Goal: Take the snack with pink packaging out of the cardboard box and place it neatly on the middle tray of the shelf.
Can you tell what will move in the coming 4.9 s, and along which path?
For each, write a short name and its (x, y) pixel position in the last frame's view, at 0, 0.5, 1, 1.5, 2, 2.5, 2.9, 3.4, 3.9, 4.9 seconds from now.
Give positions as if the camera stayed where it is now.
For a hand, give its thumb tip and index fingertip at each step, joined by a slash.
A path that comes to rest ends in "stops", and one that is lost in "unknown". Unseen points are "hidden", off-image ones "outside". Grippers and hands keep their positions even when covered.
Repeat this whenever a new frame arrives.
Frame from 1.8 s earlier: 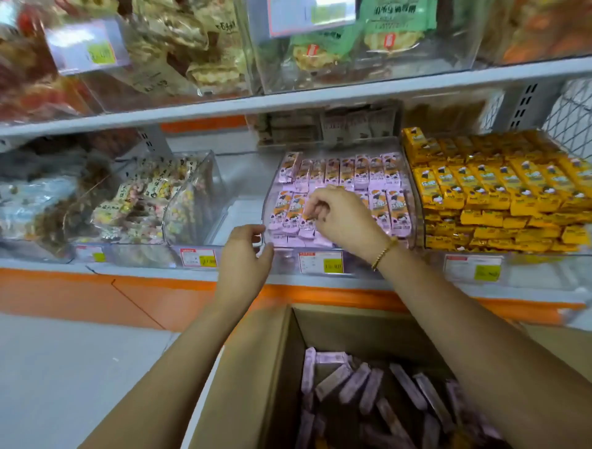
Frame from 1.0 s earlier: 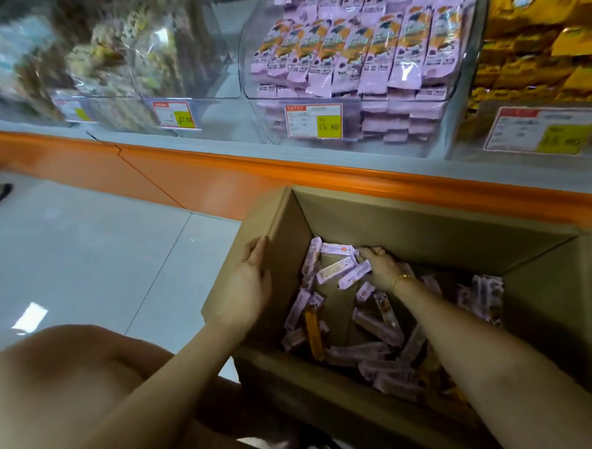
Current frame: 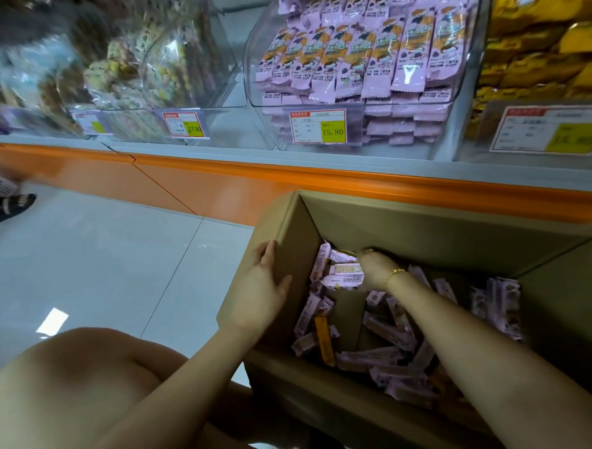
pink snack packet: (346, 269) (324, 230) (336, 201) (351, 156) (294, 52) outside outside stops
pink snack packet: (343, 280) (347, 224) (404, 167) (428, 172) (336, 57) outside outside outside stops
left hand: (289, 273)/(271, 238) (330, 244)/(344, 240) (348, 213)/(351, 194) (361, 177)/(374, 161) (317, 69)/(334, 69) (259, 47)/(253, 33) (260, 77)/(250, 39) (284, 231)/(281, 203) (262, 270)/(271, 237) (264, 272)/(273, 241)
right hand: (358, 288)/(361, 265) (355, 255)/(336, 227) (427, 189)/(420, 161) (426, 129)/(443, 97) (304, 107)/outside outside outside (351, 223)/(335, 217) (338, 275)/(346, 275) (314, 273)/(323, 267)

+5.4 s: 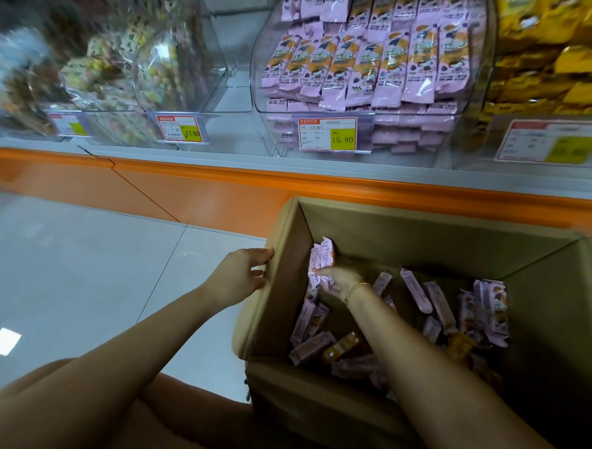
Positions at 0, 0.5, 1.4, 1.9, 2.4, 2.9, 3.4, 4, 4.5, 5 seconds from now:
pair of pink snack packets: (322, 261) (351, 224) (394, 98) outside outside outside outside stops
pink snack packet: (380, 283) (380, 283) (380, 283) (380, 283) (380, 283) (380, 283) (380, 283) (380, 283) (372, 289) (378, 298)
pink snack packet: (395, 316) (395, 316) (395, 316) (395, 316) (395, 316) (395, 316) (395, 316) (388, 305) (370, 298) (384, 305)
left hand: (264, 282)/(274, 251) (321, 201)/(336, 207) (365, 133)/(364, 90) (370, 46)/outside (346, 90)/(343, 62) (339, 110)/(337, 87) (295, 278)/(287, 237) (295, 286)/(272, 244) stops
right hand: (313, 275)/(322, 271) (362, 262)/(354, 214) (443, 86)/(422, 56) outside outside outside (402, 281)/(400, 274) (386, 303)/(387, 300) (384, 281)/(371, 274) (390, 304)/(382, 283)

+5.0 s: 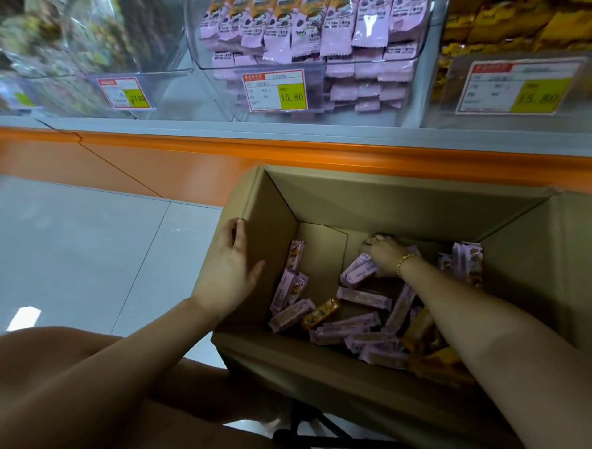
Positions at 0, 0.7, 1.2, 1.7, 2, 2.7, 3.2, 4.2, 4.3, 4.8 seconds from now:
pink snack packet: (356, 268) (293, 184) (280, 106) (299, 14) outside outside outside stops
pink snack packet: (363, 274) (347, 195) (349, 61) (365, 17) outside outside outside hidden hidden outside
pink snack packet: (395, 255) (395, 255) (395, 255) (395, 255) (395, 255) (395, 255) (395, 255) (395, 255) (395, 255) (329, 229)
pink snack packet: (418, 271) (418, 271) (418, 271) (418, 271) (418, 271) (418, 271) (418, 271) (418, 271) (416, 262) (356, 252)
left hand: (261, 261)/(239, 219) (306, 208)/(314, 209) (284, 119)/(302, 109) outside outside outside outside (267, 255)/(260, 220) (269, 255)/(261, 220) (316, 243)/(312, 244)
right hand: (369, 274)/(362, 253) (325, 211)/(322, 192) (356, 89)/(367, 63) outside outside outside outside (392, 277)/(411, 259) (387, 281)/(413, 266) (342, 253)/(354, 246)

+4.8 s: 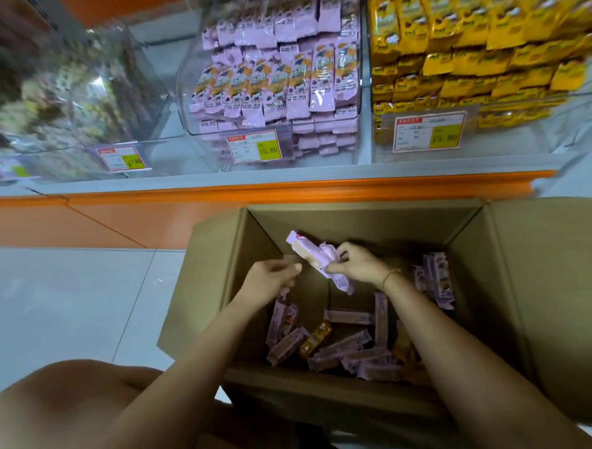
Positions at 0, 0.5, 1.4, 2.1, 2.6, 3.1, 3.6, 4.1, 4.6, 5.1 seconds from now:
pink snack packet: (310, 253) (286, 210) (207, 71) (223, 61) (221, 62) (220, 64) (218, 65) (185, 65) stops
pink snack packet: (336, 267) (300, 188) (309, 12) outside outside outside outside stops
pink snack packet: (381, 319) (381, 319) (381, 319) (381, 319) (381, 319) (381, 319) (381, 319) (381, 319) (379, 311) (343, 301)
left hand: (301, 265)/(297, 268) (275, 205)/(283, 200) (212, 90)/(187, 65) (193, 34)/(215, 16) (289, 17)/outside (317, 18)/outside (235, 88)/(230, 69) (266, 203)/(261, 201) (315, 347)/(296, 337) (303, 372)/(279, 360)
right hand: (325, 272)/(334, 264) (298, 216)/(310, 189) (329, 55)/(347, 7) outside outside/(353, 8) outside (322, 65)/(294, 58) (374, 261)/(369, 249) (372, 309)/(374, 293) (358, 312)/(352, 294)

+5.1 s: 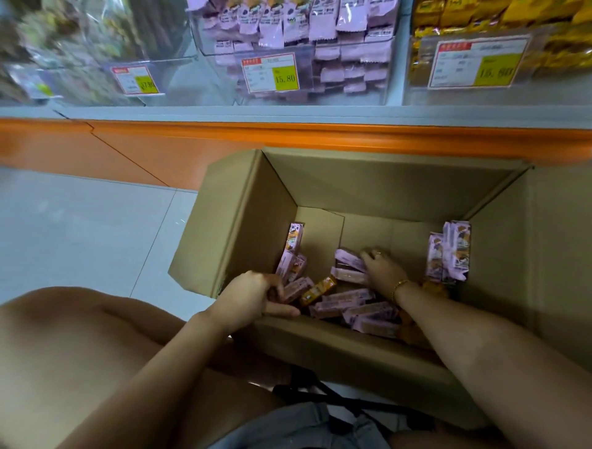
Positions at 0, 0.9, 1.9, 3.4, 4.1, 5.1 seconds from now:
pink snack packet: (350, 276) (288, 160) (242, 46) outside stops
pink snack packet: (351, 259) (316, 171) outside outside stops
pair of pink snack packets: (290, 267) (290, 267) (290, 267) (290, 267) (285, 264) (292, 239)
left hand: (299, 316)/(279, 302) (299, 175)/(313, 177) (230, 31)/(229, 20) (216, 99)/(211, 113) (232, 231)/(232, 210) (231, 230)/(233, 210)
right hand: (365, 273)/(362, 255) (320, 177)/(303, 169) (323, 13)/outside (280, 57)/(250, 53) (293, 266)/(290, 245) (299, 234)/(300, 228)

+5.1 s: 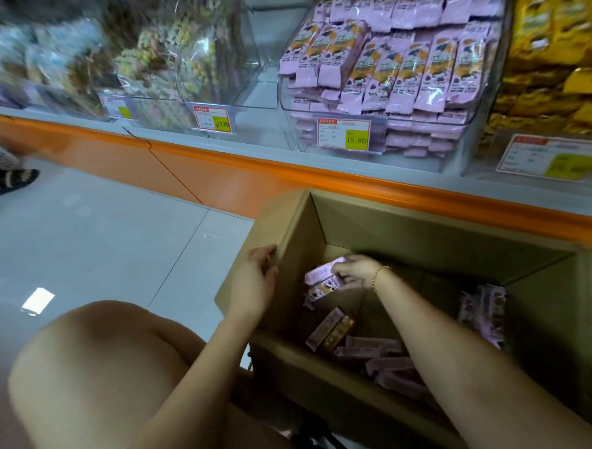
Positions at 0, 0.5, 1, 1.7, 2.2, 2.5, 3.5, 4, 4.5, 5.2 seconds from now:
pair of pink snack packets: (325, 279) (321, 190) (338, 119) (384, 47) (373, 55) (373, 55) (373, 55) (373, 55) (373, 55) hidden
bunch of pink snack packets: (372, 350) (372, 350) (372, 350) (372, 350) (372, 350) (372, 350) (363, 307) (349, 206) (368, 122) outside
left hand: (273, 265)/(277, 246) (300, 198)/(310, 191) (319, 109)/(323, 109) (366, 28)/(349, 33) (312, 67)/(306, 80) (343, 328)/(327, 309) (326, 344)/(320, 337) (342, 222)/(354, 218) (357, 143)/(364, 137) (427, 20)/(417, 39)
right hand: (332, 275)/(335, 270) (352, 187)/(342, 176) (373, 127)/(366, 121) (387, 64)/(424, 39) (386, 91)/(393, 79) (376, 286)/(369, 276) (374, 323)/(379, 312) (367, 216)/(355, 191) (376, 159)/(396, 120) (484, 47)/outside

